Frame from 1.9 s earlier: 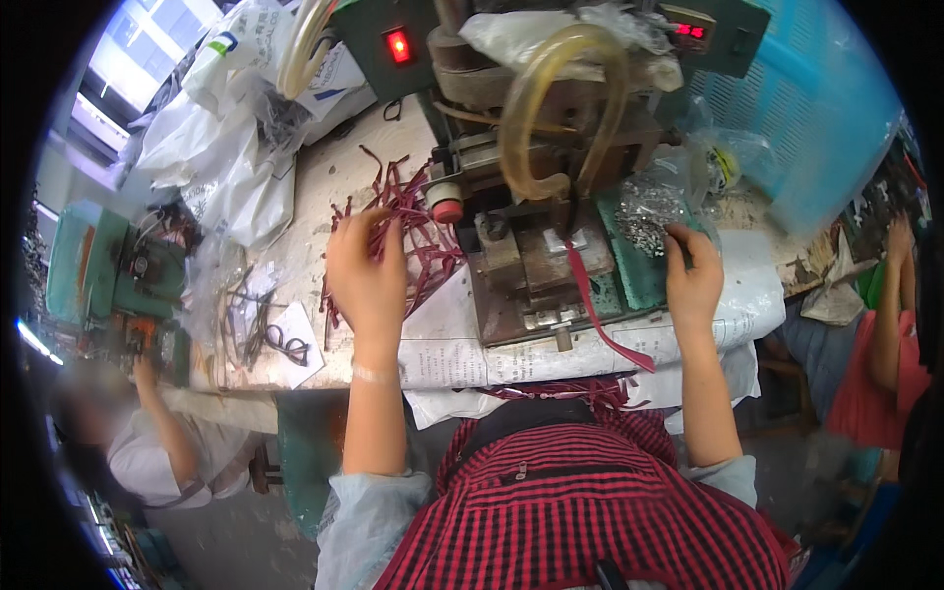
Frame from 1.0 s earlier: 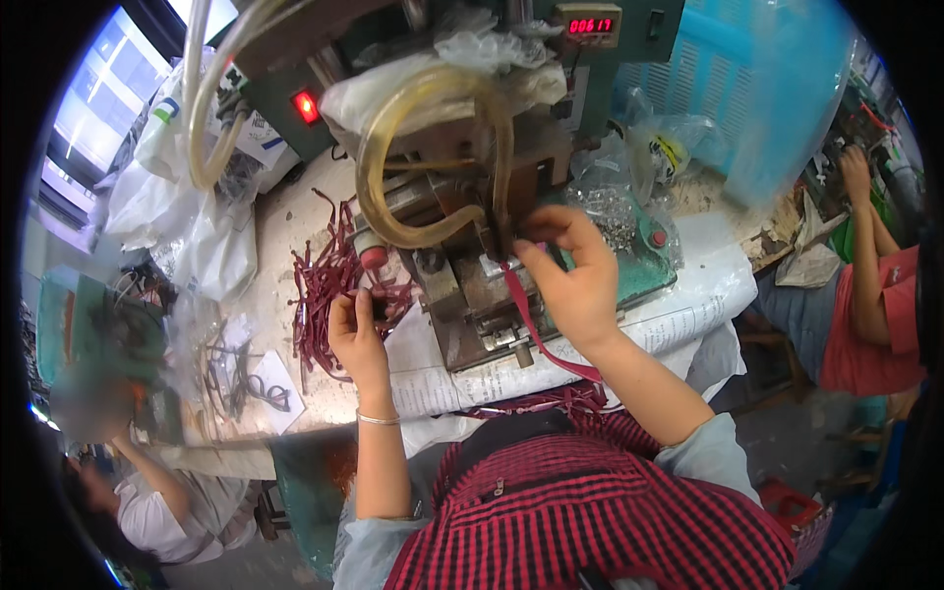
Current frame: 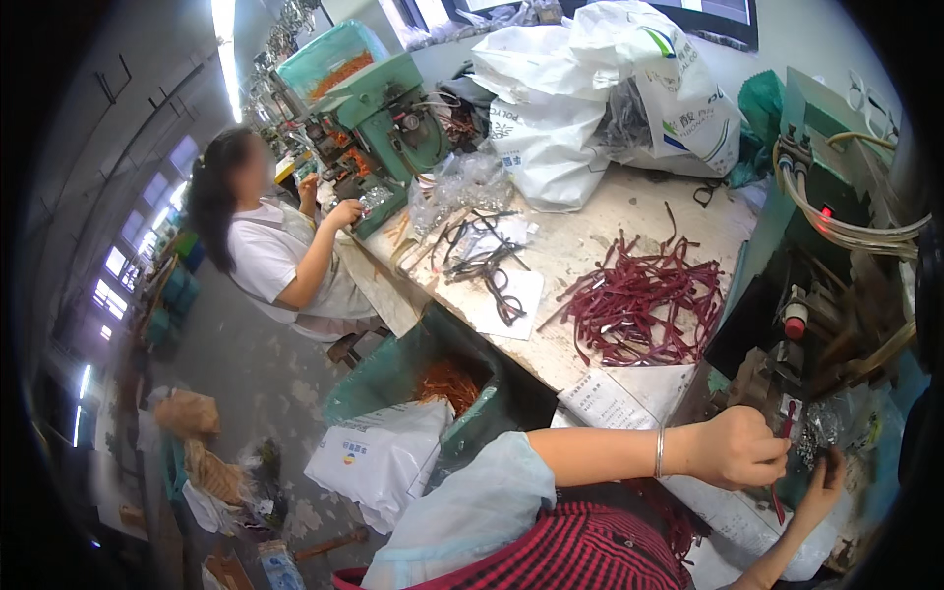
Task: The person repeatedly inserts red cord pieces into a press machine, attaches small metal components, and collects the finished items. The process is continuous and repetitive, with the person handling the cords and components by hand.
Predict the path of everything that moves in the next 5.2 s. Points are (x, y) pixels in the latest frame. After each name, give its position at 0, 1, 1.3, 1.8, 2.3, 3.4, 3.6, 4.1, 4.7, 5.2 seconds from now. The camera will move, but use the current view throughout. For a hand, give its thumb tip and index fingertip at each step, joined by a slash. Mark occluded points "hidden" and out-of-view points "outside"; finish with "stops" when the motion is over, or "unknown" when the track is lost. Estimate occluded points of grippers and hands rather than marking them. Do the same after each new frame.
red cord piece: (782, 442) (765, 470) (765, 470) (765, 470) (728, 468) hidden hidden hidden hidden hidden
red cord piece: hidden hidden hidden hidden (790, 325) (781, 476) (783, 463) (783, 463) (783, 463) hidden
red cord piece: hidden hidden hidden hidden hidden hidden hidden hidden (649, 318) (787, 368)
left hand: (773, 471)/(774, 461) (621, 318)/(630, 305) (664, 319)/(675, 317) (670, 324)/(678, 320) (768, 312)/(760, 304) (754, 472)/(767, 465) (699, 464)/(719, 453) (645, 331)/(641, 325) (649, 312)/(648, 317) (768, 364)/(770, 352)
right hand: (825, 463)/(833, 449) (794, 475)/(800, 475) (807, 463)/(812, 461) (803, 418)/(810, 407) (787, 402)/(824, 390) (790, 475)/(796, 475) (795, 478)/(799, 480) (802, 474)/(808, 467) (798, 405)/(822, 390) (788, 429)/(826, 385)

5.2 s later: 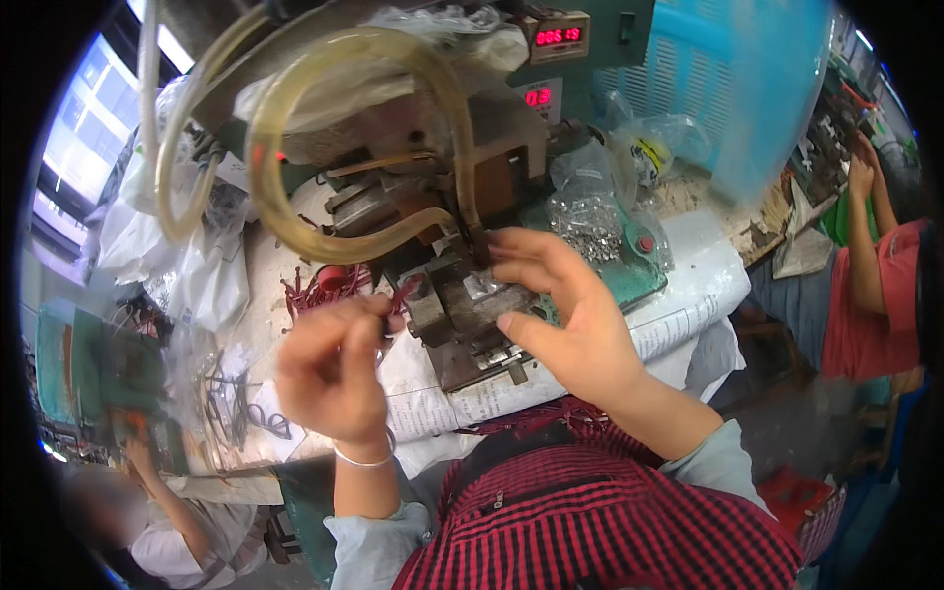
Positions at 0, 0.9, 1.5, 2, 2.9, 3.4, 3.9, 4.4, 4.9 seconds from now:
red cord piece: (395, 299) (444, 384) (312, 299) (466, 359) (518, 356) (518, 356) (518, 356) (517, 389) hidden
red cord piece: hidden hidden hidden hidden hidden hidden (341, 305) (431, 368) (531, 357)
left hand: (379, 315)/(358, 313) (458, 373)/(439, 370) (329, 284)/(323, 282) (476, 340)/(467, 336) (511, 382)/(505, 370) (370, 347)/(358, 347) (348, 307)/(345, 310) (441, 356)/(431, 352) (525, 334)/(526, 334)
right hand: (500, 309)/(499, 228) (611, 272)/(613, 264) (511, 272)/(512, 249) (544, 289)/(538, 241) (599, 276)/(602, 269) (601, 262)/(601, 252) (533, 260)/(528, 245) (492, 295)/(500, 232) (622, 253)/(625, 237)

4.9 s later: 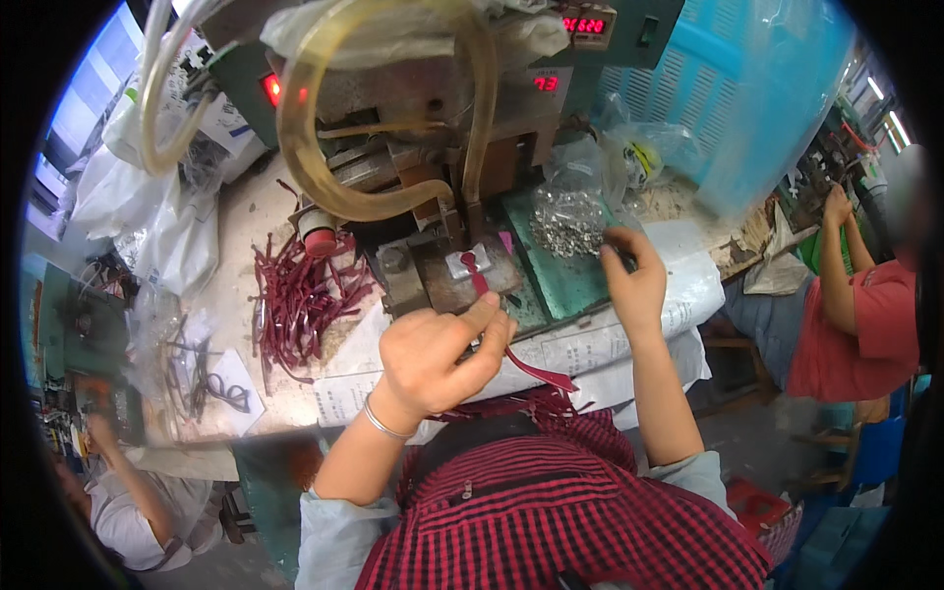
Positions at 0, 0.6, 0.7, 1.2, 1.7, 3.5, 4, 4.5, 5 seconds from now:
red cord piece: (504, 345) (525, 336) (525, 336) (525, 336) (500, 335) hidden hidden hidden hidden
red cord piece: hidden hidden hidden (244, 338) (308, 301) (434, 327) (434, 327) hidden hidden
left hand: (501, 321)/(504, 320) (260, 363)/(256, 358) (261, 347)/(258, 342) (257, 347)/(249, 350) (315, 309)/(312, 306) (327, 300)/(325, 284) (301, 293)/(298, 286) (310, 328)/(309, 316) (311, 310)/(312, 306)
right hand: (602, 251)/(606, 235) (589, 246)/(590, 234) (573, 239)/(572, 228) (643, 286)/(644, 273) (482, 250)/(501, 203) (607, 279)/(607, 271) (473, 252)/(483, 214) (453, 295)/(468, 210) (521, 267)/(485, 209)

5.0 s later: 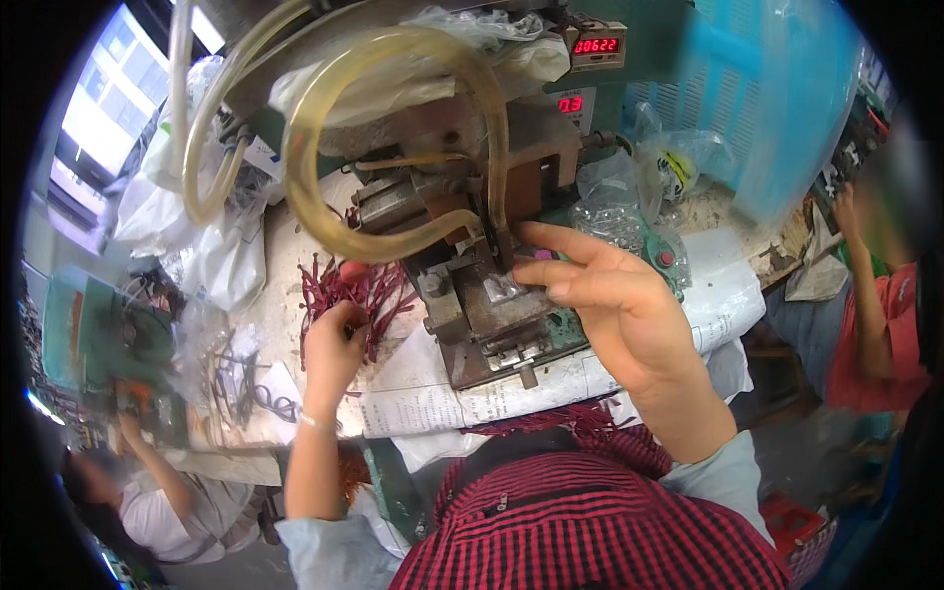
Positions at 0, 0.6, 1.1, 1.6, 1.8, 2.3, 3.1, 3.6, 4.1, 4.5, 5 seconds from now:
red cord piece: (354, 319) (534, 351) (533, 366) (573, 350) (573, 350) (573, 350) (529, 386) hidden hidden hidden hidden
red cord piece: hidden hidden hidden hidden hidden (307, 338) (334, 316) (536, 370) (537, 360) stops
left hand: (360, 325)/(360, 322) (536, 334)/(533, 331) (538, 335)/(542, 340) (417, 399)/(410, 388) (355, 321)/(350, 314) (325, 335)/(316, 336) (392, 309)/(376, 302) (534, 356)/(535, 356) (473, 400)/(477, 388) (358, 369)/(357, 362) (348, 283)/(343, 273)
right hand: (555, 291)/(522, 233) (596, 275)/(587, 252) (636, 265)/(638, 253) (638, 284)/(640, 281) (627, 266)/(628, 257) (673, 299)/(675, 287) (516, 299)/(528, 228) (647, 253)/(643, 236) (629, 281)/(629, 279) (626, 260)/(626, 250) (621, 293)/(621, 277)

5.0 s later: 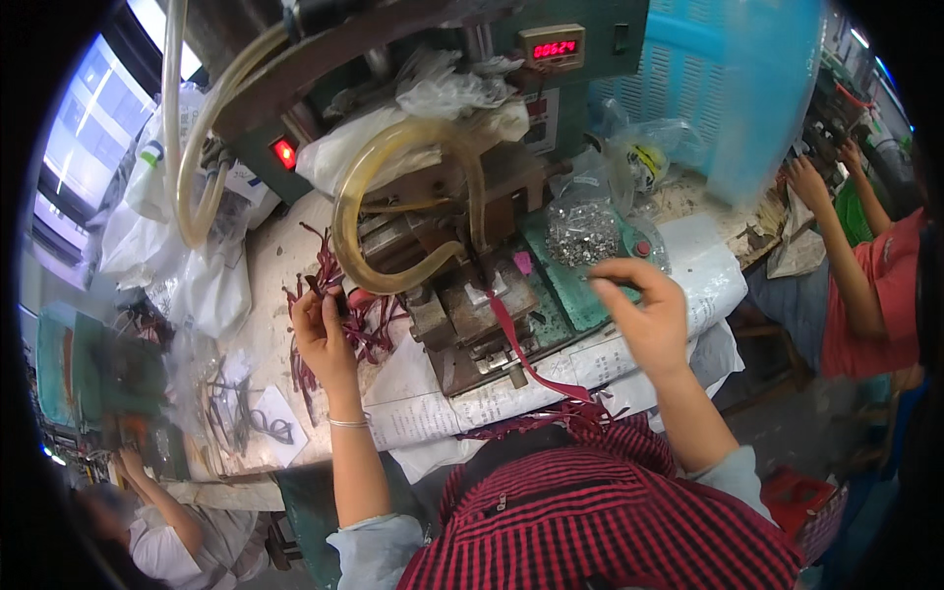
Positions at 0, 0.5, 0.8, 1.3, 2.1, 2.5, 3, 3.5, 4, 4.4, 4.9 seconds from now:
red cord piece: (320, 292) (341, 309) (502, 371) (525, 359) (530, 358) (530, 358) hidden hidden hidden hidden hidden
red cord piece: hidden hidden hidden hidden hidden (310, 314) (373, 347) (523, 358) stops
left hand: (331, 303)/(326, 293) (309, 317)/(315, 313) (507, 359)/(502, 353) (532, 350)/(528, 343) (339, 337)/(339, 326) (322, 320)/(317, 313) (373, 356)/(364, 349) (521, 336)/(521, 338) (436, 420)/(439, 409) (349, 342)/(352, 325) (334, 333)/(337, 319)
right hand: (598, 285)/(597, 269) (489, 284)/(500, 229) (512, 295)/(509, 229) (593, 282)/(596, 274) (630, 273)/(630, 262) (565, 272)/(560, 254) (489, 288)/(504, 230) (622, 228)/(629, 207) (593, 271)/(596, 262) (596, 262)/(591, 253) (560, 275)/(555, 261)

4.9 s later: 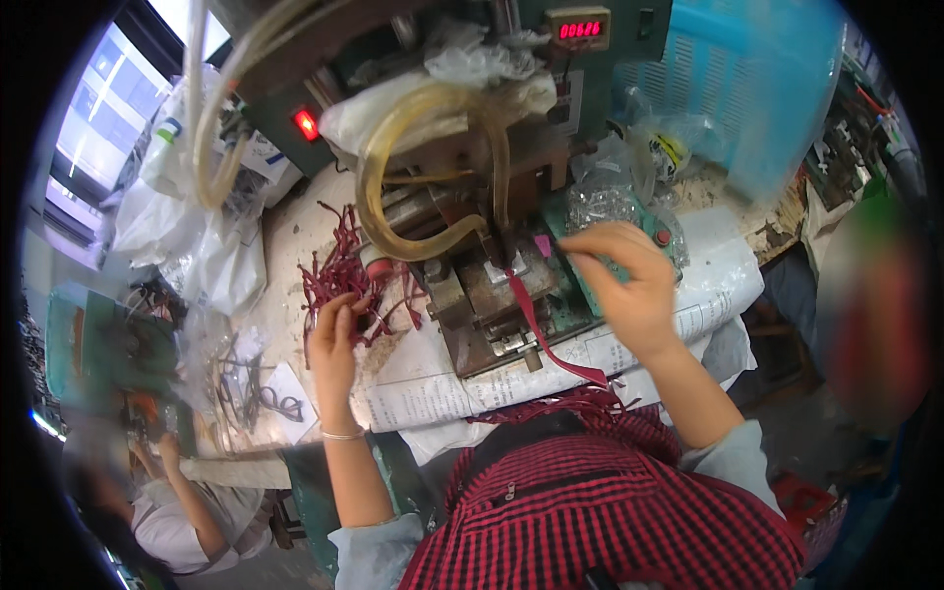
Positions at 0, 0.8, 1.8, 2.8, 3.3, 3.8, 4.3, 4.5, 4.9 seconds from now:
red cord piece: (354, 305) (534, 333) (537, 339) (537, 339) (560, 375) hidden hidden hidden hidden
red cord piece: hidden hidden hidden (348, 289) (315, 278) (496, 301) (547, 339) (537, 348) (546, 343)
left hand: (350, 311)/(353, 298) (529, 335)/(539, 323) (388, 397)/(379, 381) (351, 289)/(360, 284) (338, 267)/(338, 251) (473, 329)/(476, 319) (546, 321)/(544, 310) (537, 322)/(543, 316) (542, 331)/(545, 315)
right hand: (580, 259)/(575, 245) (550, 252)/(555, 187) (634, 263)/(638, 260) (517, 244)/(533, 202) (492, 273)/(518, 203) (534, 289)/(511, 217) (615, 263)/(615, 231) (641, 241)/(642, 213) (621, 263)/(627, 252)

